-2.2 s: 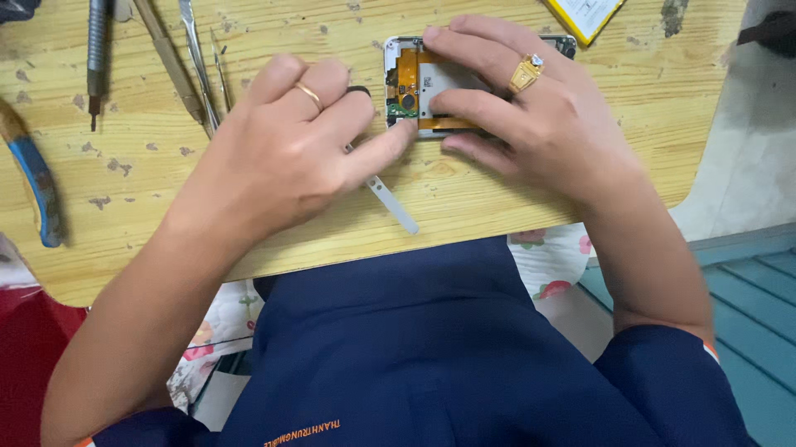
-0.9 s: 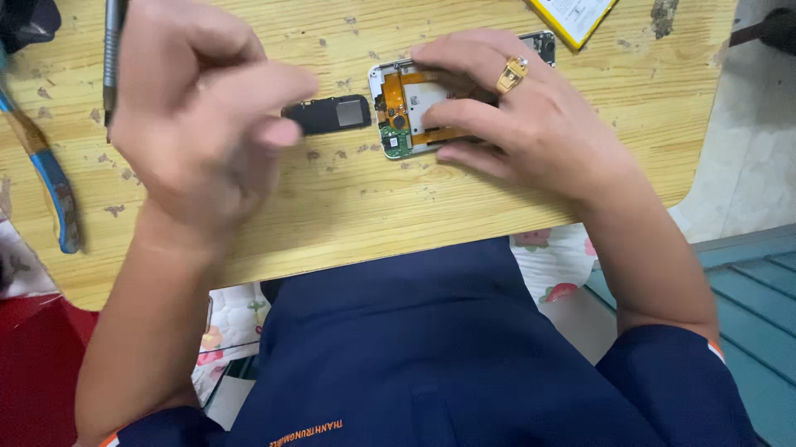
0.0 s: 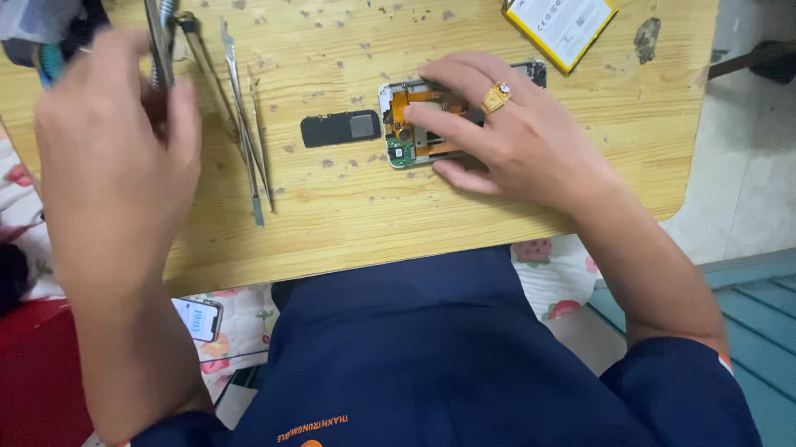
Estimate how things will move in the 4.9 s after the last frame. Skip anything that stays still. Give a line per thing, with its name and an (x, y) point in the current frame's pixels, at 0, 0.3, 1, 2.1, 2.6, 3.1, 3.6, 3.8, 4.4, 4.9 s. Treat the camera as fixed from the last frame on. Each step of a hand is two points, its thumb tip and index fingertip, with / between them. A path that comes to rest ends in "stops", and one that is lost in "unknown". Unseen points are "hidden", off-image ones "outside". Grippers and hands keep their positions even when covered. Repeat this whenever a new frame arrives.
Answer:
black speaker module: (341, 128) (341, 128) (402, 58) (416, 77) (402, 113) (404, 124) (399, 125) stops
perforated silver tweezers: (160, 50) (163, 102) (179, 110) stops
left hand: (176, 83)/(155, 62) (174, 133)/(145, 102) (406, 73)/(398, 62) (408, 99)/(398, 54) (402, 166)/(379, 64) (406, 163)/(380, 86) (398, 160)/(376, 87) (395, 162)/(375, 93) (401, 164)/(382, 88) (398, 171)/(392, 72)
right hand: (434, 150)/(415, 111) (385, 172)/(378, 96) (428, 74)/(446, 66) (424, 120)/(439, 95) (458, 103)/(438, 110) (435, 125)/(436, 123) (441, 110)/(440, 104) (440, 115)/(437, 107) (425, 138)/(434, 109) (442, 153)/(432, 111)

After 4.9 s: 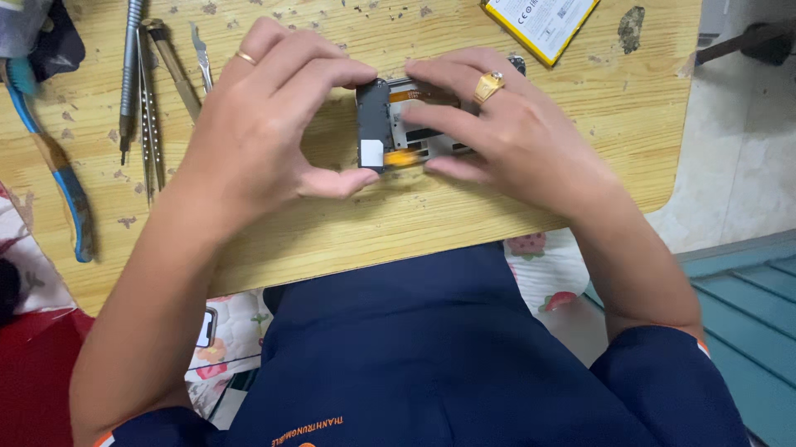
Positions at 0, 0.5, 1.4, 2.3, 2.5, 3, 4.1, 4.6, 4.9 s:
opened smartphone chassis: (444, 118) (440, 119) (446, 131) (448, 129) (448, 131) (441, 127) (442, 133) stops
left hand: (377, 174)/(362, 74) (368, 177)/(352, 78) (370, 174)/(350, 97) (381, 164)/(360, 81) (378, 168)/(361, 84) (375, 165)/(349, 85) (364, 167)/(356, 85) stops
right hand: (422, 153)/(407, 111) (416, 145)/(433, 146) (417, 141)/(443, 147) (418, 152)/(465, 152) (420, 157)/(466, 151) (415, 170)/(461, 134) (416, 161)/(461, 150) (416, 156)/(460, 151) (413, 164)/(454, 150)

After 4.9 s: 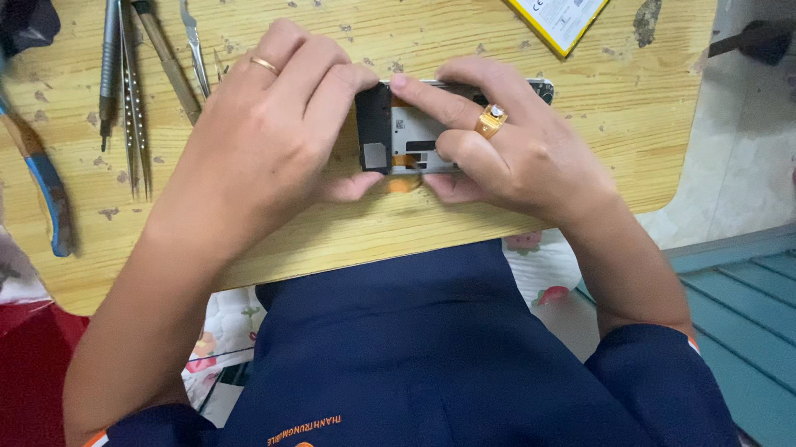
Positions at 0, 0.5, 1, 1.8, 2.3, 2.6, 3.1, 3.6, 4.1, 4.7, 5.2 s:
opened smartphone chassis: (454, 127) (455, 121) (451, 119) (437, 122) (439, 125) (424, 145) (414, 174) (412, 178) stops
black speaker module: (374, 128) (376, 120) (361, 108) (322, 67) stops
perforated silver tweezers: (133, 103) (133, 103) (133, 103) (130, 84) (89, 112) (245, 158) (242, 157) (349, 136) (363, 108) (372, 115) (31, 65)
left hand: (372, 174)/(365, 77) (370, 164)/(365, 77) (357, 143)/(344, 63) (138, 120)/(99, 127) (165, 112)/(97, 58) (295, 149)/(253, 141) (306, 159)/(265, 136) (351, 140)/(355, 114) (374, 119)/(345, 124) (352, 126)/(335, 140) (60, 133)/(32, 44)
right hand: (421, 158)/(465, 144) (420, 150)/(473, 145) (417, 146)/(462, 135) (430, 167)/(419, 87) (413, 158)/(428, 150) (393, 172)/(414, 159) (433, 178)/(428, 157) (396, 133)/(398, 121) (417, 126)/(392, 120) (408, 123)/(405, 129) (428, 138)/(386, 125)

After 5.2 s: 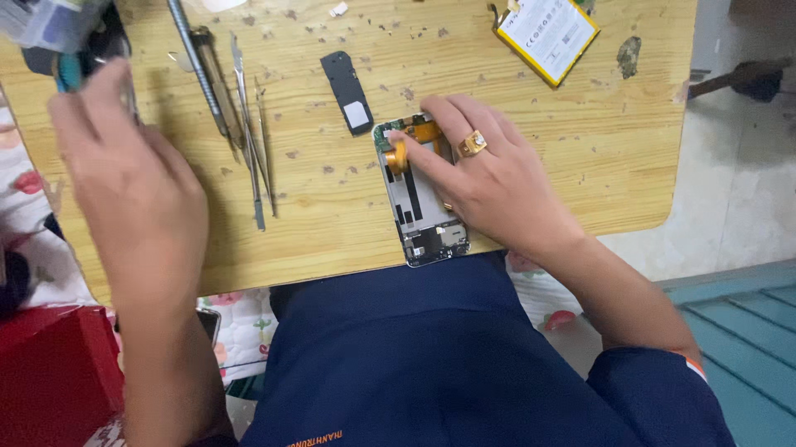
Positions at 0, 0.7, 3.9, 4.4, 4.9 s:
perforated silver tweezers: (127, 81) hidden (164, 127) stops
brass precision screwdriver: (220, 91) (218, 65) outside (355, 7) (369, 42)
left hand: (133, 138)/(125, 67) (232, 80)/(192, 77) outside outside/(372, 12) (392, 45)/(359, 15)
right hand: (438, 154)/(401, 141) (438, 159)/(404, 140) (422, 158)/(401, 140) (422, 167)/(400, 141) (428, 114)/(449, 74)

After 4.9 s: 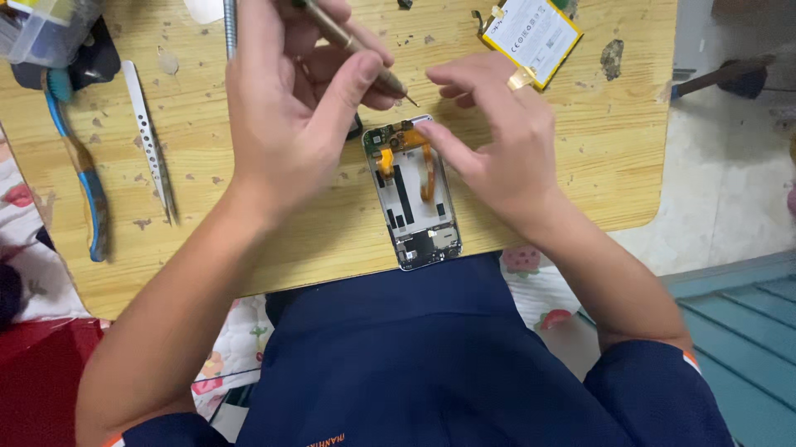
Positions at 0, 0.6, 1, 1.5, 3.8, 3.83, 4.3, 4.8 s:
black speaker module: (353, 122) (353, 122) (353, 122) hidden (373, 142) (373, 142) (375, 135) (380, 109)
brass precision screwdriver: (352, 47) (355, 55) (318, 41) (351, 70) hidden hidden hidden (277, 37)
left hand: (375, 50)/(341, 20) (383, 63)/(348, 34) (333, 35)/outside (385, 86)/(346, 53) unknown
right hand: (415, 116)/(434, 77) (411, 110)/(425, 110) (424, 102)/(435, 110) (417, 110)/(424, 114) (407, 131)/(408, 124) (408, 131)/(408, 122) (410, 121)/(412, 116) (418, 92)/(430, 83)

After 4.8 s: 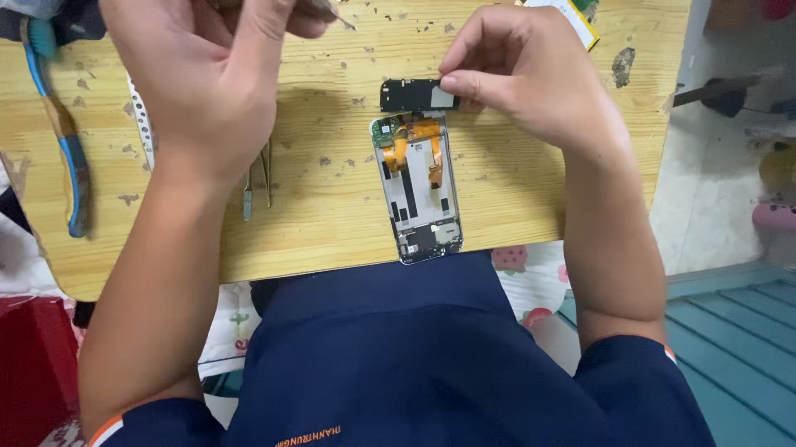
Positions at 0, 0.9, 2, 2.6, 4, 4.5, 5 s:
black speaker module: (418, 94) (422, 112) (437, 58) (437, 57) (426, 60) (430, 62) (426, 71)
brass precision screwdriver: (311, 6) (341, 27) hidden hidden hidden hidden hidden
left hand: outside (365, 35)/(303, 5) (397, 108)/(403, 61) (409, 109)/(436, 94) (419, 89)/(441, 88) (428, 95)/(454, 96) (439, 104)/(452, 97)
right hand: (437, 82)/(451, 74) (437, 98)/(460, 88) (452, 52)/(457, 42) (455, 53)/(459, 42) (448, 52)/(453, 44) (449, 51)/(453, 43) (443, 61)/(453, 51)

